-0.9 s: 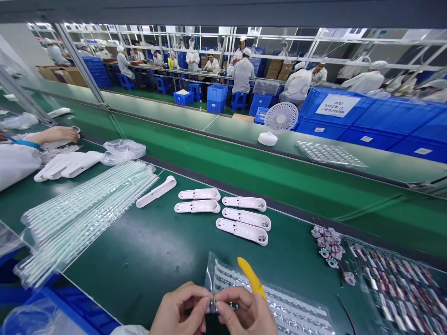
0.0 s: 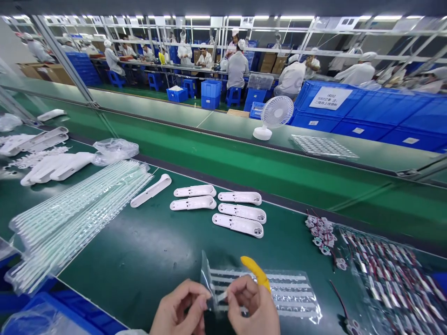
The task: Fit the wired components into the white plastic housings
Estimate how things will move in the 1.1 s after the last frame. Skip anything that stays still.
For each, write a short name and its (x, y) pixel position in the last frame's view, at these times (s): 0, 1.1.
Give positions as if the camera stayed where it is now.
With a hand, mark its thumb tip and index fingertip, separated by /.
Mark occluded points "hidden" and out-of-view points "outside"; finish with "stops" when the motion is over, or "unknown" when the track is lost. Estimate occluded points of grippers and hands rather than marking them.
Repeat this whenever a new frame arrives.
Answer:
clear bag of adhesive strips: (261, 291) (233, 266)
right hand: (230, 288)/(236, 293) (288, 283)/(291, 287)

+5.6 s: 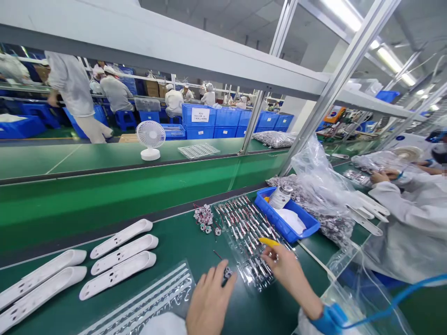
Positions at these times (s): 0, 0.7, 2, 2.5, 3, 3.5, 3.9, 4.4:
white plastic housing: (119, 274) (119, 274) (119, 274) (119, 274) (118, 274) (130, 273) (121, 275) (118, 266)
small round wired component: (227, 273) (165, 261) (88, 288) (75, 279) (165, 249) (118, 263) (127, 265) (135, 254)
slim silver wired battery: (266, 258) (227, 273) (153, 289) hidden hidden hidden hidden hidden
left hand: (214, 286)/(232, 274) (186, 266)/(186, 257) unknown
right hand: (265, 253)/(264, 255) (215, 250)/(220, 254) (149, 304)/(148, 288) (150, 290)/(144, 290) (190, 241)/(188, 246) (168, 252)/(164, 259) (180, 259)/(165, 269) (179, 259)/(167, 248)

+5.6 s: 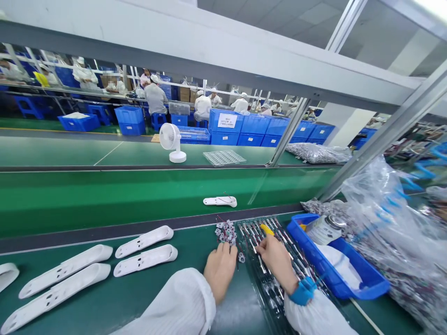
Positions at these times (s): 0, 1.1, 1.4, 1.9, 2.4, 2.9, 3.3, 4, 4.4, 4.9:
white plastic housing: (146, 260) (146, 260) (146, 260) (146, 260) (146, 260) (146, 260) (146, 260) (146, 260) (148, 259) (161, 267)
small round wired component: hidden (193, 267) (188, 273) (188, 277) (183, 279) (180, 283) (189, 299) (181, 284) (184, 263) (171, 253)
slim silver wired battery: (258, 251) (213, 281) (213, 304) (206, 300) (202, 299) (202, 303) (203, 306) hidden hidden hidden
left hand: (227, 256)/(234, 255) (195, 260)/(198, 250) (187, 267)/(192, 258) (188, 274)/(191, 268) (187, 284)/(186, 278) (182, 282)/(187, 271) (186, 297)/(192, 290) (179, 275)/(183, 265) (155, 262)/(159, 248) (140, 272)/(151, 268)
right hand: (260, 245)/(261, 248) (208, 270)/(214, 276) (194, 278)/(199, 293) (193, 276)/(197, 297) (196, 265)/(195, 292) (187, 285)/(196, 304) (196, 264)/(191, 295) (182, 288)/(182, 284) (193, 256)/(187, 262) (180, 249)/(175, 254)

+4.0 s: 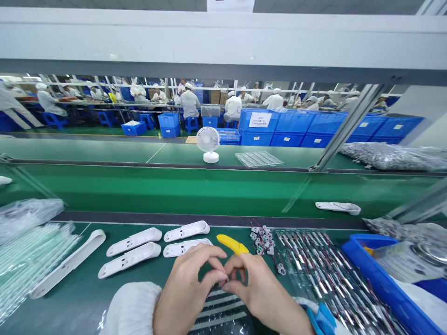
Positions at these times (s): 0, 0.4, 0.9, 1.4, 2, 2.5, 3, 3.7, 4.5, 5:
white plastic housing: (186, 248) (189, 248) (199, 258) (203, 264) (203, 267) (200, 271) (199, 273) (233, 198) (296, 197) (296, 197)
small round wired component: (226, 278) (220, 259) (205, 246) (214, 257) (217, 265) (214, 268) (213, 271) (244, 199) (310, 199) (310, 199)
left hand: (223, 269)/(226, 260) (198, 251)/(201, 239) (184, 257)/(192, 256) (195, 275)/(203, 265) (201, 282)/(207, 275) (203, 289)/(208, 283) (202, 287)/(205, 288) (231, 254)/(237, 258) (248, 243)/(254, 242) (248, 235)/(251, 234)
right hand: (223, 282)/(223, 278) (231, 254)/(226, 259) (218, 244)/(214, 248) (230, 255)/(228, 261) (235, 268)/(227, 275) (235, 269)/(222, 272) (237, 277)/(220, 264) (243, 200)/(244, 196) (314, 256)/(314, 258) (319, 243)/(325, 249)

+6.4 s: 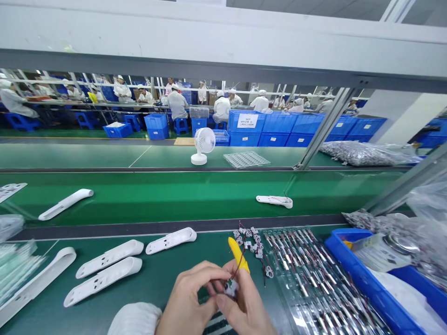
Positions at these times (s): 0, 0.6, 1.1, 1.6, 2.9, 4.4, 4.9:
white plastic housing: (171, 240) (171, 240) (171, 240) (179, 244) (192, 262) (240, 198) (240, 198)
small round wired component: (231, 288) (207, 273) (205, 274) (222, 251) (202, 259) (253, 198) (253, 198)
left hand: (222, 292)/(234, 282) (207, 259)/(209, 244) (197, 249)/(195, 239) (173, 250)/(181, 237) (186, 274)/(189, 242) unknown
right hand: (223, 290)/(221, 278) (223, 263)/(227, 258) (210, 263)/(209, 265) (227, 246)/(226, 251) (211, 262)/(201, 247) (289, 252)/(287, 246) (281, 246)/(279, 242)

